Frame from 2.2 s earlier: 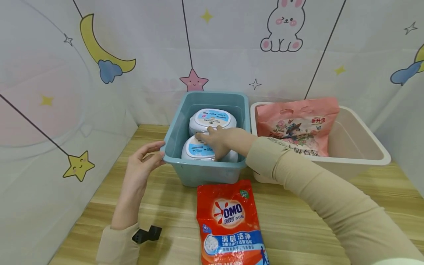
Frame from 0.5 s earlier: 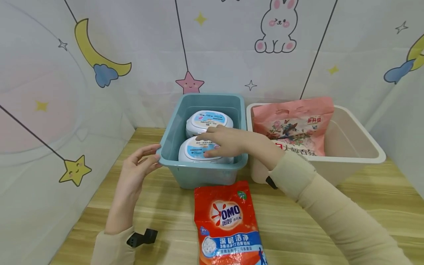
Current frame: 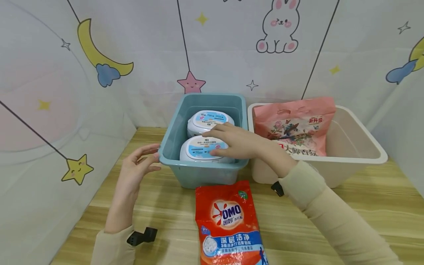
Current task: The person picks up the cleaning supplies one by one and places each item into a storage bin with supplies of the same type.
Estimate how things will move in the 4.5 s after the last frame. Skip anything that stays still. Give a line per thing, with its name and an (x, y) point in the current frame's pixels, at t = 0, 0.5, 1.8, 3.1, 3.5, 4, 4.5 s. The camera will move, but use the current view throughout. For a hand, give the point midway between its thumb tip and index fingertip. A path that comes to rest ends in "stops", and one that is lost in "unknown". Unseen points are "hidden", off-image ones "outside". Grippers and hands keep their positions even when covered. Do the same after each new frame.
left hand: (158, 149) (156, 148) (148, 155) (186, 179) (197, 190) (206, 197) (223, 208)
right hand: (204, 145) (212, 146) (277, 150) (306, 150) (310, 151) (318, 152) (327, 154)

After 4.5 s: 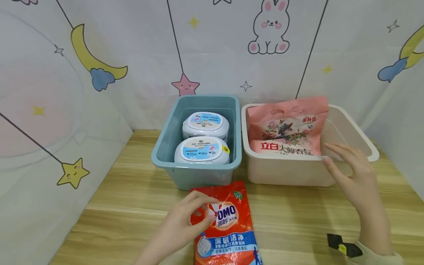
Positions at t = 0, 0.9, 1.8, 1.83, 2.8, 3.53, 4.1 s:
left hand: (215, 208) (230, 230) (231, 236) (231, 236) (228, 246) (228, 256) (230, 256)
right hand: (318, 153) (322, 154) (328, 155) stops

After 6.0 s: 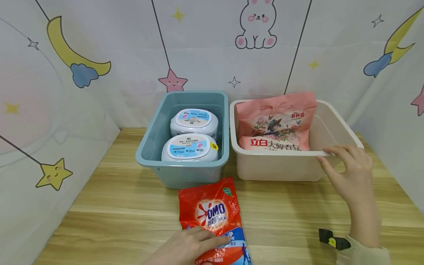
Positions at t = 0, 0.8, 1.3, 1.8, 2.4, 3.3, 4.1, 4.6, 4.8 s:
red OMO detergent bag: (213, 227) (214, 228) (215, 229) (217, 231) (218, 231) (220, 232) (223, 231) (224, 229) (225, 228)
left hand: (221, 255) (222, 258) (223, 261) (225, 261) (224, 263) (225, 264) (226, 264) (227, 262) (228, 260)

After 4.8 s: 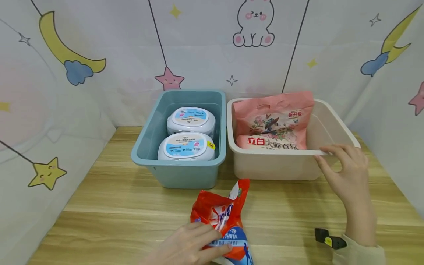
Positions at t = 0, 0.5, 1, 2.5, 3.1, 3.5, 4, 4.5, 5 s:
red OMO detergent bag: (222, 227) (224, 225) (225, 219) (234, 210) (238, 208) (240, 203) (241, 194) (245, 183) (252, 171)
left hand: (224, 260) (226, 258) (226, 253) (234, 242) (238, 237) (241, 234) (241, 223) (244, 208) (251, 197)

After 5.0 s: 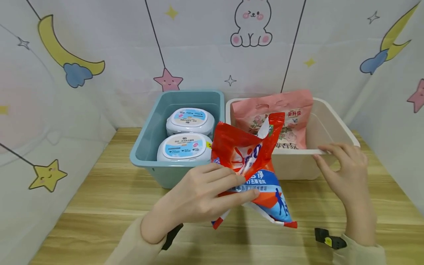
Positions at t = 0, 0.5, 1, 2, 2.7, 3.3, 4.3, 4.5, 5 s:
red OMO detergent bag: (249, 171) (255, 161) (263, 154) (271, 139) (273, 133) (274, 126) (283, 125) (282, 125) (284, 122)
left hand: (248, 197) (253, 187) (260, 178) (269, 157) (271, 148) (275, 137) (283, 132) (283, 133) (283, 126)

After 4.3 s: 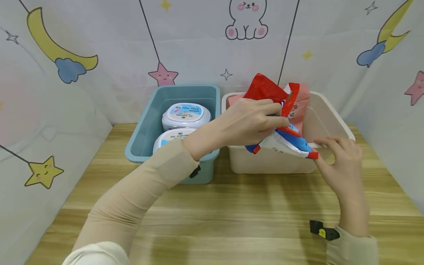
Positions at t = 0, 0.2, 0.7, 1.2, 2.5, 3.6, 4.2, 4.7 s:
red OMO detergent bag: (277, 120) (277, 120) (279, 117) (276, 114) (261, 120) (257, 124) (255, 126) (254, 126)
left hand: (277, 128) (277, 128) (277, 121) (279, 120) (264, 124) (260, 133) (258, 136) (256, 137)

